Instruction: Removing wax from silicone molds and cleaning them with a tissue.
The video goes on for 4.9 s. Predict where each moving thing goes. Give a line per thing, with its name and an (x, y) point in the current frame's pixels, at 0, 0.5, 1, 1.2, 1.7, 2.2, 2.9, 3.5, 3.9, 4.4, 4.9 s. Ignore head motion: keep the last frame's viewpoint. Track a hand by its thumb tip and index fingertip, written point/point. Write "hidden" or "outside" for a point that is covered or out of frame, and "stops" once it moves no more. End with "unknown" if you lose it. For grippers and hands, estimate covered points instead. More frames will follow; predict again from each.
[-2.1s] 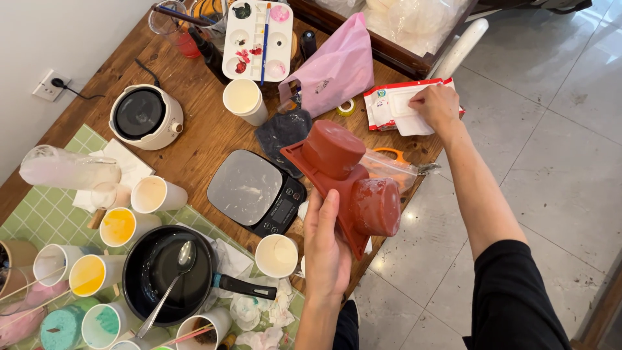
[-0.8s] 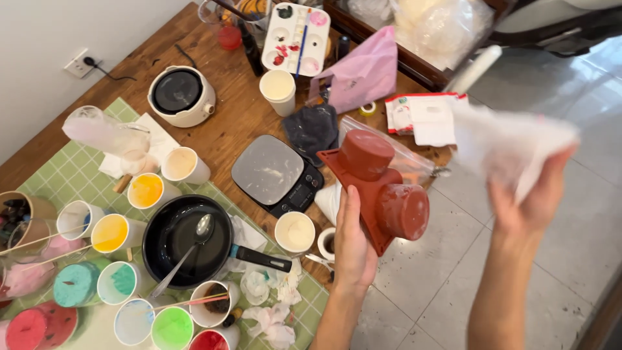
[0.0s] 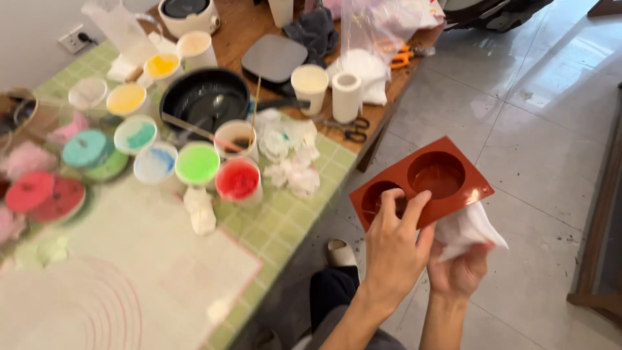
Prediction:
red two-cavity silicone mold: (420, 187) (460, 337) (356, 316) (346, 313) (375, 279) (377, 276) (385, 264) (385, 268) (383, 261) (381, 261) (370, 267)
white tissue: (468, 229) (501, 294) (419, 317) (368, 315) (418, 259) (399, 282) (412, 268) (414, 273) (408, 263) (403, 261) (430, 257)
left hand: (432, 225)/(424, 193) outside (330, 291)/(331, 309) (337, 287)/(332, 305) (360, 264)/(359, 279) (375, 265)/(374, 280) (379, 268)/(370, 281) (384, 269)/(373, 277) (379, 266)/(370, 274) (380, 268)/(370, 275) (364, 259)/(357, 270)
right hand: (493, 247)/(470, 199) (504, 304)/(468, 266) (406, 324)/(444, 286) (369, 330)/(368, 323) (410, 264)/(416, 261) (386, 274)/(395, 271) (404, 260)/(412, 262) (402, 268)/(405, 260) (400, 259)/(400, 254) (391, 260)/(400, 261) (422, 251)/(421, 248)

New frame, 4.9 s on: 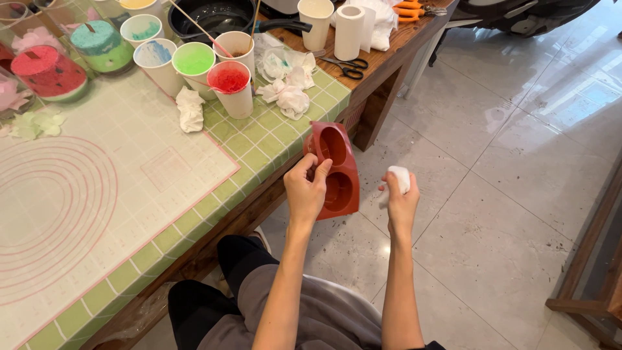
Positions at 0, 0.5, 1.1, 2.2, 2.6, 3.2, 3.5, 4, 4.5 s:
red two-cavity silicone mold: (334, 169) (335, 166) (325, 167) (331, 174) (331, 173) (323, 176) (322, 178) (325, 183) (337, 186)
white tissue: (398, 180) (366, 184) (349, 179) (349, 186) (366, 180) (356, 182) (336, 192) (348, 196) (373, 193)
left hand: (329, 160)/(322, 172) (332, 161)/(323, 170) (321, 158)/(312, 167) (322, 162)/(311, 171) (323, 163)/(315, 171) (316, 164)/(310, 173) (321, 166)/(315, 178) (326, 171)/(319, 180) (325, 177)/(318, 176)
right hand: (390, 172)/(390, 172) (357, 182)/(360, 183) (364, 177)/(358, 181) (341, 186)/(348, 182) (371, 178)/(376, 167) (355, 176)/(353, 176) (332, 191)/(333, 186) (343, 189)/(345, 189) (354, 184)/(352, 180)

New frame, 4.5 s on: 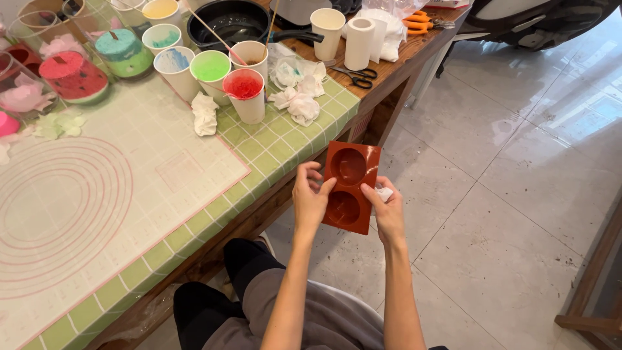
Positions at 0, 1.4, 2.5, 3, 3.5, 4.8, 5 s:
red two-cavity silicone mold: (349, 187) (325, 197) (318, 205) (305, 196) (266, 208) (302, 165) (303, 172)
white tissue: (384, 194) (329, 174) (309, 188) (309, 170) (237, 192) (315, 170) (327, 166)
left hand: (337, 178)/(330, 176) (319, 187)/(329, 183) (311, 194)/(306, 175) (303, 205)/(297, 183) (246, 183)/(252, 174) (298, 166)/(311, 152) (316, 176)/(318, 157)
right hand: (365, 185)/(364, 181) (330, 171)/(334, 169) (318, 190)/(306, 179) (311, 169)/(306, 160) (250, 196)/(236, 186) (318, 169)/(318, 160) (323, 164)/(325, 163)

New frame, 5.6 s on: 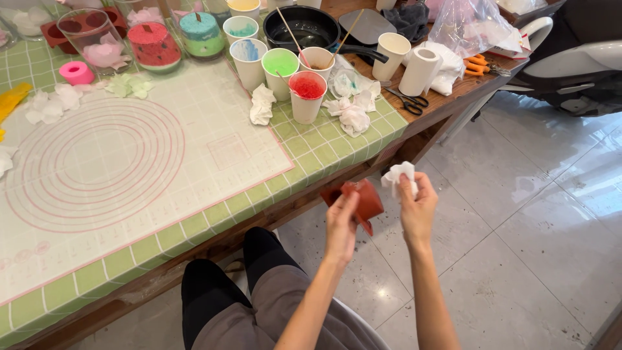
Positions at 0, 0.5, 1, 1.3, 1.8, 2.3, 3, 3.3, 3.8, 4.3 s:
red two-cavity silicone mold: (358, 201) (358, 193) (368, 196) (379, 206) (370, 198) (379, 233) (362, 220) (370, 229) (358, 211) (362, 209)
white tissue: (399, 178) (387, 190) (398, 208) (404, 194) (403, 205) (413, 198) (393, 215) (393, 204) (377, 238) (382, 221)
left hand: (360, 199)/(365, 194) (377, 212)/(386, 202) (396, 231)/(395, 225) (395, 239)/(396, 228) (390, 233)/(392, 221) (372, 209)/(385, 220) (348, 204)/(363, 200) (359, 212)/(375, 211) (343, 198)/(360, 195) (345, 197)/(363, 194)
right hand: (403, 176)/(399, 179) (387, 188)/(392, 188) (396, 207)/(399, 207) (405, 192)/(408, 193) (401, 203)/(404, 206) (409, 196)/(412, 188) (393, 215)/(394, 205) (392, 206)/(389, 199) (383, 237)/(378, 230) (384, 226)/(381, 219)

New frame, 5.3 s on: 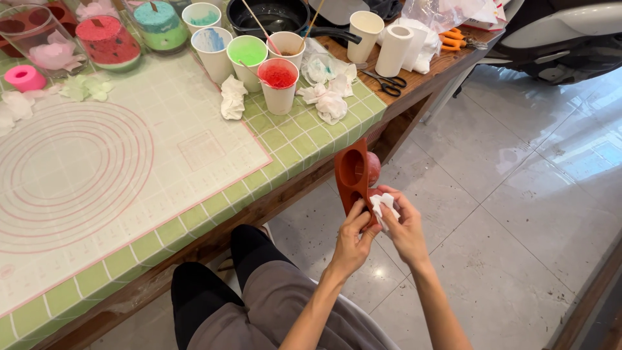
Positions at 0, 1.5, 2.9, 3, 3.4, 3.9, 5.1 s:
red two-cavity silicone mold: (358, 183) (347, 204) (338, 208) (335, 203) (343, 205) (353, 205) (366, 196)
white tissue: (384, 206) (385, 197) (367, 198) (363, 202) (372, 201) (399, 187) (401, 207)
left hand: (381, 224)/(379, 220) (363, 216)/(371, 213) (361, 222)/(360, 206) (361, 225)/(360, 206) (355, 217)/(363, 213) (356, 218)/(364, 220) (361, 196)/(367, 183)
right hand: (379, 208)/(376, 198) (386, 195)/(389, 197) (366, 206)/(364, 186) (366, 214)/(363, 188) (369, 206)/(370, 194) (394, 187)/(392, 183) (393, 208)/(395, 210)

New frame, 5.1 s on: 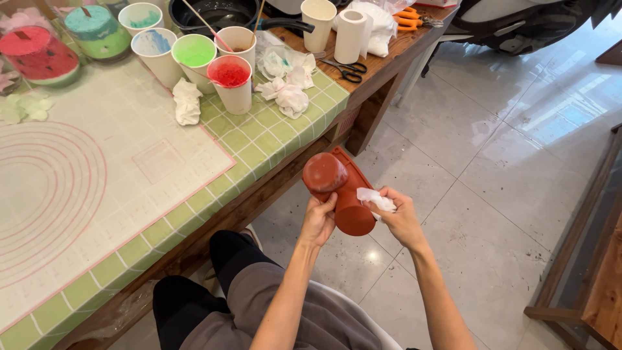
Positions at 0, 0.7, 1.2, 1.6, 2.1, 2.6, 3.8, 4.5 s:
red two-cavity silicone mold: (340, 192) (349, 197) (355, 219) (355, 231) (356, 223) (358, 231) (353, 239) (352, 205)
white tissue: (375, 200) (381, 197) (368, 178) (359, 194) (377, 176) (359, 187) (336, 192) (369, 176)
left hand: (335, 193)/(340, 180) (351, 198)/(353, 185) (353, 210)/(360, 193) (351, 215)/(363, 202) (349, 217)/(361, 205) (346, 215)/(352, 207) (348, 220)/(349, 211) (345, 231)/(346, 194)
right hand: (368, 201)/(370, 204) (376, 196)/(380, 186) (383, 186)/(381, 172) (365, 215)/(349, 197) (383, 175)/(376, 166) (371, 199)/(355, 188) (344, 205)/(335, 193) (372, 177)/(367, 163)

